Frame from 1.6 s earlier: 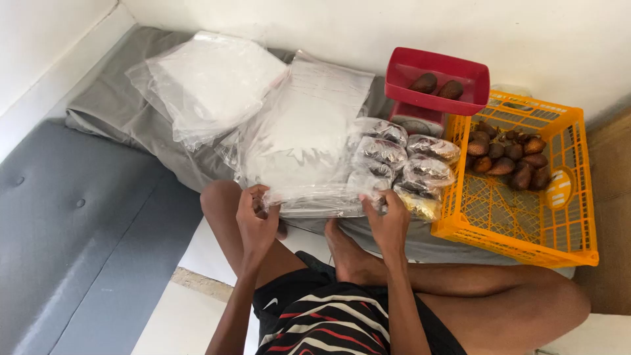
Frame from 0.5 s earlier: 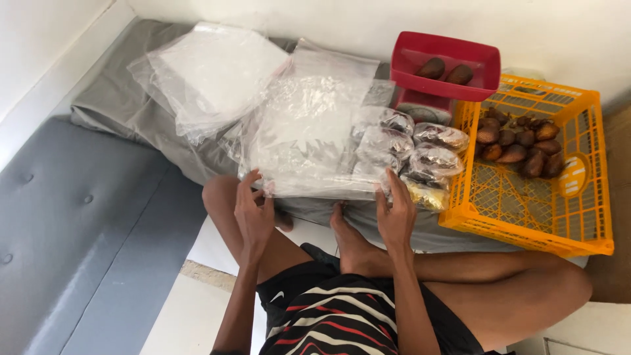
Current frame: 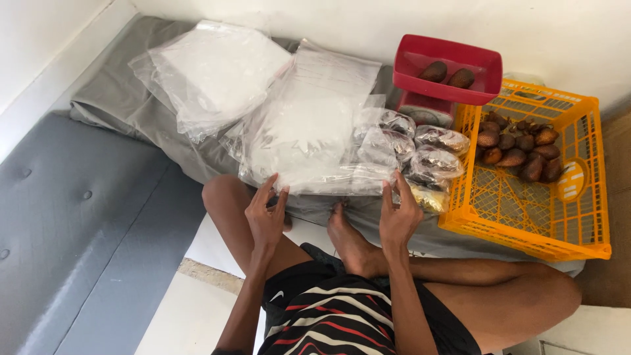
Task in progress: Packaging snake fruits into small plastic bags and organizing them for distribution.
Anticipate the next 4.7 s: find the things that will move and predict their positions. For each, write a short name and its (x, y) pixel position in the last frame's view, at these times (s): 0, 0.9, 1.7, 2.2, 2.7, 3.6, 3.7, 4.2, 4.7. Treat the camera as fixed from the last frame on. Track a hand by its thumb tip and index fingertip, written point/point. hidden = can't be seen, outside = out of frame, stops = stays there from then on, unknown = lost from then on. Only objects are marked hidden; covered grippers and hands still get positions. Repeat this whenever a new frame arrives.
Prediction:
clear plastic bag: (333, 180) (326, 208) (323, 203) (330, 202) (335, 198) (344, 186) (346, 184) (338, 199) (337, 213)
left hand: (284, 189)/(276, 173) (270, 193)/(279, 199) (276, 186)/(266, 185) (279, 193)/(280, 170) (303, 204)/(283, 161) (298, 187)/(288, 170) (297, 188)/(291, 173) (291, 195)/(303, 196) (276, 194)/(287, 205)
right hand: (388, 183)/(398, 170) (384, 203)/(378, 202) (374, 194)/(375, 183) (380, 194)/(390, 167) (380, 211)/(390, 168) (399, 190)/(409, 176) (397, 190)/(405, 175) (390, 195)/(388, 188) (396, 208)/(388, 207)

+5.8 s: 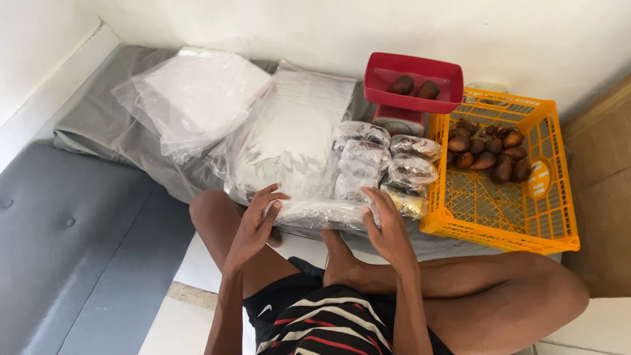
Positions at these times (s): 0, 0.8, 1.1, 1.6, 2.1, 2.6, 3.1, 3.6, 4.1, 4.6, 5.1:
clear plastic bag: (321, 212) (325, 205) (321, 199) (320, 192) (326, 191) (326, 202) (328, 225) (316, 220) (316, 217) (329, 216) (326, 219)
left hand: (277, 201)/(290, 199) (291, 211)/(272, 174) (279, 207)/(267, 177) (275, 196)/(260, 183) (284, 198)/(270, 180) (283, 199)/(289, 195) (272, 206)/(281, 214) (268, 200)/(261, 230) (263, 200)/(268, 193) (273, 206)/(298, 198) (273, 205)/(274, 179)
right hand: (367, 209)/(360, 188) (370, 214)/(382, 175) (372, 205)/(379, 175) (376, 199)/(381, 184) (383, 197)/(388, 180) (374, 202)/(377, 190) (381, 215)/(374, 214) (365, 205)/(370, 228) (362, 206)/(365, 194) (371, 206)/(381, 180) (367, 211)/(389, 173)

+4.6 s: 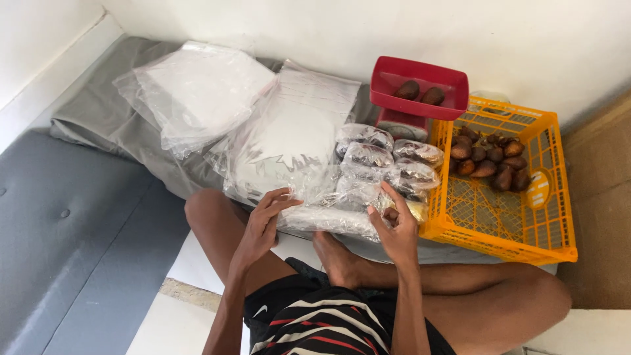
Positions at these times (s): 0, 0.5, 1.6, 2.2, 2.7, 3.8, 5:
clear plastic bag: (330, 218) (328, 220) (326, 209) (337, 193) (333, 211) (325, 219) (314, 194)
left hand: (275, 206)/(300, 198) (275, 205)/(277, 178) (289, 207)/(281, 178) (289, 204)/(275, 181) (291, 202)/(296, 197) (282, 216)/(282, 212) (293, 200)/(286, 184)
right hand: (372, 210)/(384, 184) (370, 214)/(393, 177) (370, 215)/(373, 182) (394, 201)/(402, 185) (380, 207)/(382, 197) (362, 225)/(364, 212) (353, 204)/(333, 200)

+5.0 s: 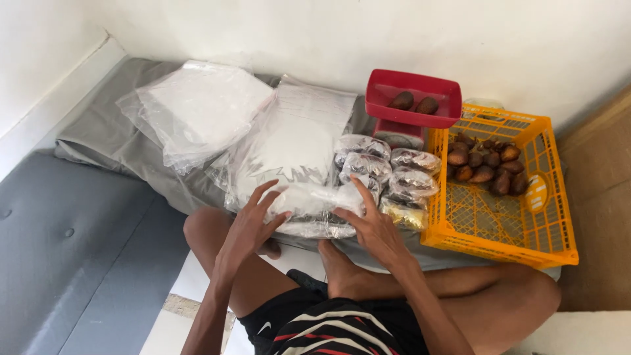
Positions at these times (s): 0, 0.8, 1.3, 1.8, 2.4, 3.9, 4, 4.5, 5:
clear plastic bag: (314, 207) (304, 198) (289, 177) (296, 181) (294, 179) (294, 187) stops
brown snake fruit: (401, 102) (401, 102) (401, 102) (406, 95) (404, 97) (289, 184) stops
left hand: (293, 214)/(286, 198) (284, 217)/(275, 178) (278, 192)/(256, 172) (282, 194)/(262, 171) (285, 191)/(264, 167) (290, 199)/(267, 171) stops
right hand: (352, 215)/(333, 212) (320, 214)/(323, 194) (390, 110)/(399, 94) (393, 98)/(406, 92) (403, 99)/(414, 90) (292, 190)/(293, 175) (292, 188)/(294, 175) (292, 187)/(294, 172) (294, 185)/(298, 176)

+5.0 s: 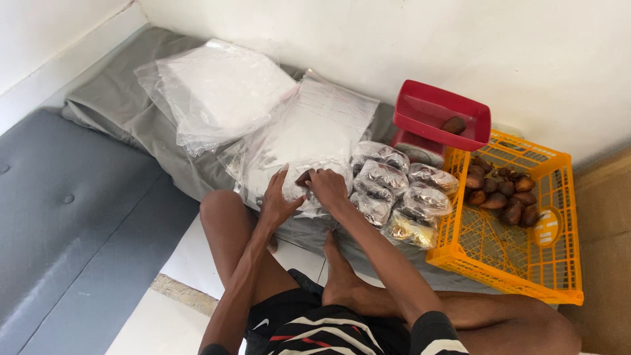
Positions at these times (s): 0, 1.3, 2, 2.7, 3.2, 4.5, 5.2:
brown snake fruit: (454, 126) hidden (459, 125) (463, 98) (372, 121) (323, 176) (326, 184)
left hand: (306, 195)/(289, 165) (306, 197)/(288, 168) (306, 197)/(289, 168) (305, 198)/(289, 167) (305, 198)/(289, 169) (303, 192)/(287, 173) (290, 181)/(279, 184)
right hand: (307, 183)/(312, 174) (442, 114)/(453, 103) (451, 123)/(464, 118) (450, 104)/(471, 91) (367, 131)/(377, 110) (331, 182)/(326, 178) (334, 176)/(343, 168)

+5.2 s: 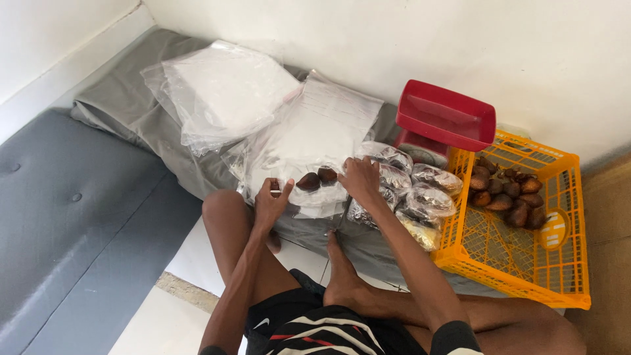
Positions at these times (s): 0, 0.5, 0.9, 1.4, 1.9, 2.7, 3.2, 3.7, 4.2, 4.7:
plastic-wrapped snake fruit packet: (363, 213) (363, 213) (363, 213) (363, 213) (363, 213) (363, 213) (373, 217) (358, 262) stops
left hand: (292, 181)/(281, 184) (286, 173)/(283, 179) (289, 172)/(281, 175) (287, 174)/(280, 178) (287, 175)/(282, 178) (289, 175)/(282, 178) (289, 176)/(284, 180) (291, 179)/(284, 182) (294, 180)/(285, 180) (351, 246)/(334, 242)
right hand: (337, 177)/(346, 169) (336, 175)/(341, 173) (338, 185)/(342, 173) (373, 197)/(364, 176) (386, 193)/(370, 176) (384, 189)/(382, 170) (354, 201)/(352, 193) (344, 232)/(339, 223) (369, 258)/(389, 252) (358, 275)/(373, 260)

